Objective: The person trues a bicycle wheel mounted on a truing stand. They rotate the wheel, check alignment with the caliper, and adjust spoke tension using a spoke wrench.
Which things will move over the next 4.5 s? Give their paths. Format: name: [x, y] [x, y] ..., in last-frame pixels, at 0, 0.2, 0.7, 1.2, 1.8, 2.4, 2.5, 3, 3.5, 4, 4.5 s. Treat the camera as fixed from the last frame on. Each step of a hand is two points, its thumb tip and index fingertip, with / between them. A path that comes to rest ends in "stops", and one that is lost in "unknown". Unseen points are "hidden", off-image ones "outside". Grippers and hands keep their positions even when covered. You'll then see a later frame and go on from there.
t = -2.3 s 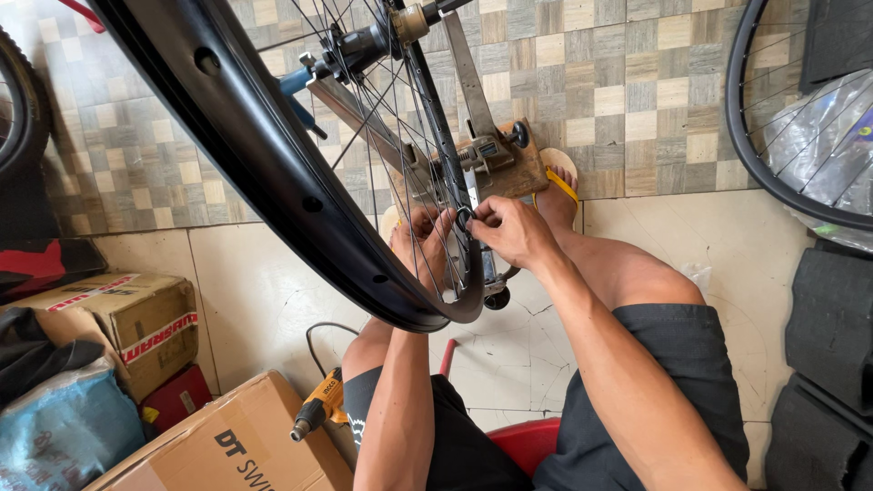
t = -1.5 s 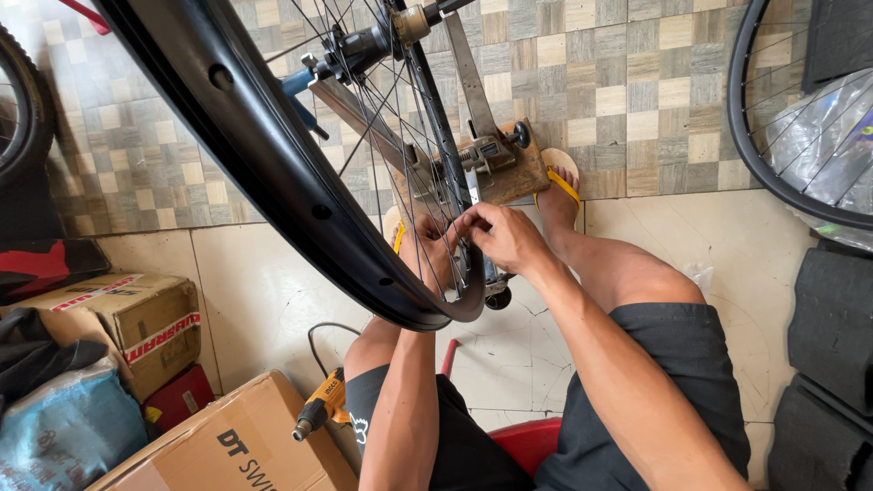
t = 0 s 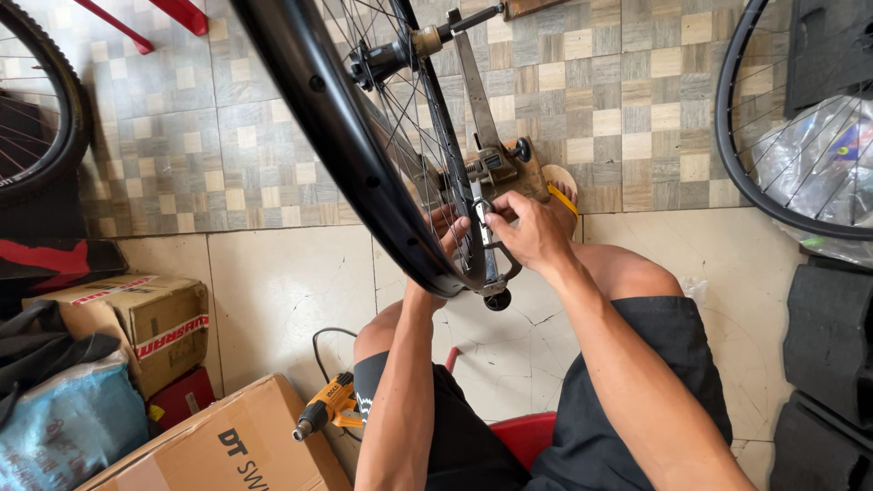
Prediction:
black bicycle wheel without tire: [379, 109] [388, 107] [430, 88] [450, 130] [451, 125] [448, 125] [448, 126] [442, 112] [443, 102] stops
small black spoke wrench: [483, 211] [508, 216] [571, 271] [587, 285] [584, 284] [579, 249] [568, 252] [565, 258] stops
left hand: [465, 220]/[447, 209] [472, 215]/[456, 210] [453, 205]/[451, 186] [463, 229]/[450, 197] [471, 242]/[463, 220] [476, 251]/[458, 225] [470, 252]/[454, 225] [483, 262]/[464, 235] [480, 254]/[466, 235] stops
right hand: [489, 216]/[494, 212] [512, 226]/[519, 221] [575, 286]/[583, 273] [588, 298]/[598, 283] [584, 298]/[593, 280] [581, 262]/[591, 246] [569, 263]/[576, 248] [566, 271]/[573, 252] stops

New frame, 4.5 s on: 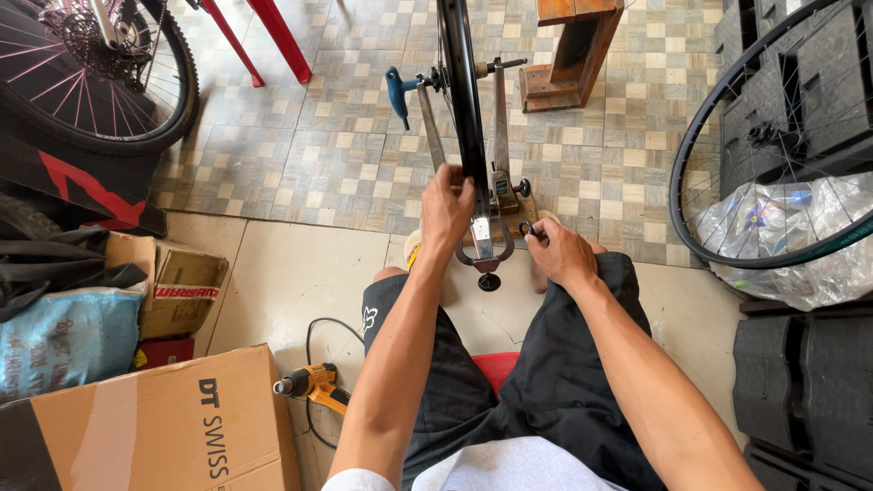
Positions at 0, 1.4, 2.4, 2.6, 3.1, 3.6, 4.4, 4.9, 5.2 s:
black bicycle wheel without tire: [464, 93] [463, 98] [461, 107] [448, 105] [424, 126] [422, 127] [425, 121] [418, 127] [417, 127]
small black spoke wrench: [529, 229] [528, 231] [529, 222] [512, 210] [479, 216] [476, 219] [478, 218] [472, 215] [472, 214]
left hand: [469, 176]/[463, 170] [468, 163]/[461, 153] [456, 161]/[455, 164] [433, 180]/[440, 187] [462, 213]/[462, 217] [470, 207]/[468, 218] [472, 198]/[464, 216] [459, 217]/[457, 220] [459, 218]/[457, 221]
right hand: [529, 237]/[536, 231] [527, 239]/[536, 236] [527, 227]/[534, 227] [511, 214]/[517, 216] [478, 219]/[484, 223] [475, 216]/[477, 220] [477, 217]/[475, 220] [475, 216]/[478, 222] [469, 215]/[476, 219]

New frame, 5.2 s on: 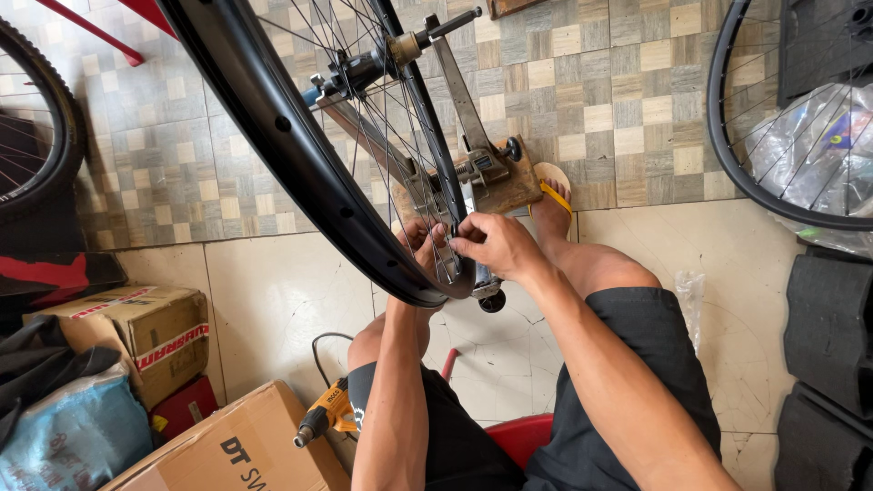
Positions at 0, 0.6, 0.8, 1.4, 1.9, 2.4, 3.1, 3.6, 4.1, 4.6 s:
black bicycle wheel without tire: [344, 120] [344, 119] [346, 120] [347, 120] [351, 120] [374, 122] [415, 146] [422, 135] [420, 132] [413, 153]
small black spoke wrench: [456, 237] [462, 237] [463, 236] [459, 226] [466, 229] [479, 209] [560, 262] [563, 276] [558, 275] [554, 277]
left hand: [440, 226]/[438, 226] [451, 231]/[439, 243] [452, 229]/[428, 251] [450, 218]/[451, 216] [457, 220]/[443, 240] [416, 213]/[418, 213] [415, 201]/[393, 172] [430, 205]/[411, 178] [448, 242]/[437, 222] [444, 251]/[414, 220]
right hand: [453, 246]/[463, 240] [456, 249]/[463, 244] [458, 248]/[460, 240] [459, 234]/[467, 232] [464, 237]/[461, 229] [480, 217]/[487, 213] [563, 278]/[570, 261] [564, 291]/[572, 272] [560, 293]/[569, 271] [554, 290]/[563, 276]

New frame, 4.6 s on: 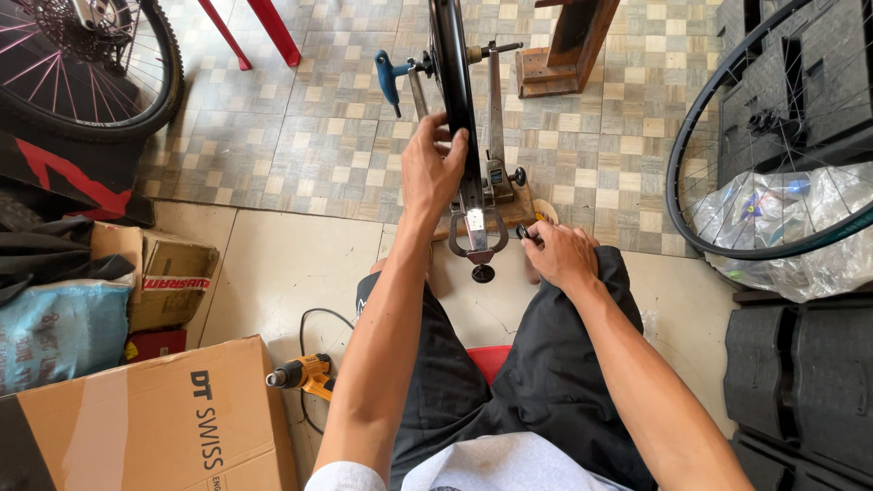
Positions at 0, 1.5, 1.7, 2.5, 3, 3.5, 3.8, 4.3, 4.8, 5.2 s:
black bicycle wheel without tire: [456, 87] [454, 81] [453, 80] [455, 80] [456, 82] [443, 70] [415, 85] [423, 112] [424, 113] [402, 107]
small black spoke wrench: [525, 233] [525, 235] [524, 235] [526, 236] [524, 239] [542, 211] [518, 232] [489, 257] [489, 254] [494, 235]
left hand: [461, 135]/[447, 122] [462, 162]/[454, 156] [465, 171]/[453, 162] [457, 142]/[446, 132] [463, 170]/[453, 159] [441, 166]/[441, 164] [437, 196]/[441, 199] [459, 213]/[459, 215] [460, 216]/[461, 218] [445, 209]/[449, 207]
right hand: [524, 241]/[532, 236] [524, 243]/[531, 240] [524, 243]/[532, 241] [524, 245]/[533, 241] [529, 242]/[532, 237] [554, 193]/[546, 197] [522, 230]/[523, 236] [482, 258]/[482, 250] [499, 245]/[484, 249] [483, 267]/[507, 256]

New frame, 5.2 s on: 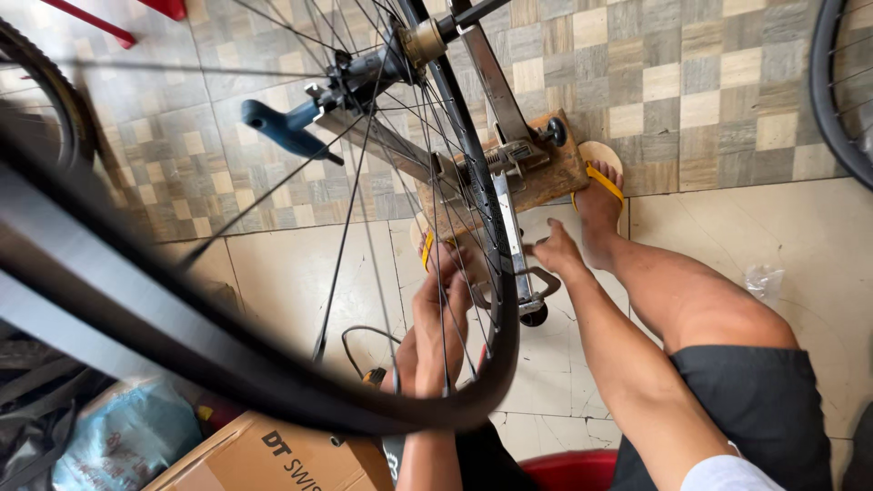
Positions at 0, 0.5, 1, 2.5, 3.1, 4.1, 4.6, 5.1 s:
black bicycle wheel without tire: [341, 143] [387, 188] [429, 181] [421, 136] [419, 137] [419, 159] [423, 163] [420, 145]
small black spoke wrench: [535, 237] [547, 238] [593, 319] [576, 323] stops
left hand: [462, 275]/[465, 256] [424, 339]/[427, 295] [430, 261]/[399, 227] [475, 271]/[464, 249] [481, 276]/[466, 255] [454, 276]/[435, 249] [462, 274]/[437, 245] [470, 273]/[448, 248]
right hand: [524, 246]/[552, 217] [527, 247]/[529, 225] [570, 325]/[571, 308] [557, 330]/[563, 315] stops

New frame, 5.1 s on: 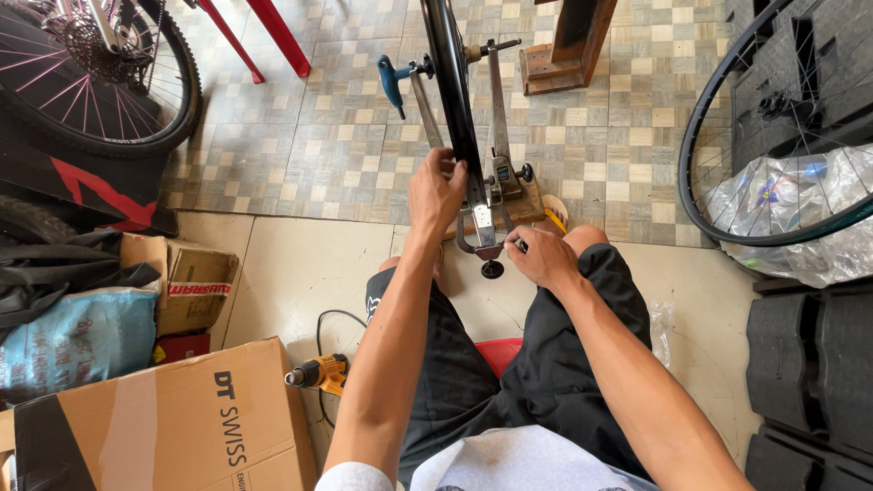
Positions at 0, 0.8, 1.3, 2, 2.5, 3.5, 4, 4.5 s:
black bicycle wheel without tire: [452, 87] [449, 89] [448, 90] [448, 90] [450, 93] [411, 123] stops
small black spoke wrench: [520, 244] [519, 246] [518, 247] [517, 248] [517, 248] [485, 196] [472, 203] [466, 205]
left hand: [461, 162]/[451, 154] [458, 149]/[448, 140] [461, 161]/[451, 155] [460, 167]/[453, 163] [465, 189]/[458, 184] [441, 207]/[441, 201] [462, 194]/[461, 198] [462, 196]/[460, 202]
right hand: [508, 245]/[513, 243] [507, 246]/[512, 244] [506, 247]/[511, 245] [506, 249]/[511, 247] [505, 248]/[510, 247] [486, 203]/[489, 204] [474, 207]/[479, 208] [462, 206]/[471, 205]

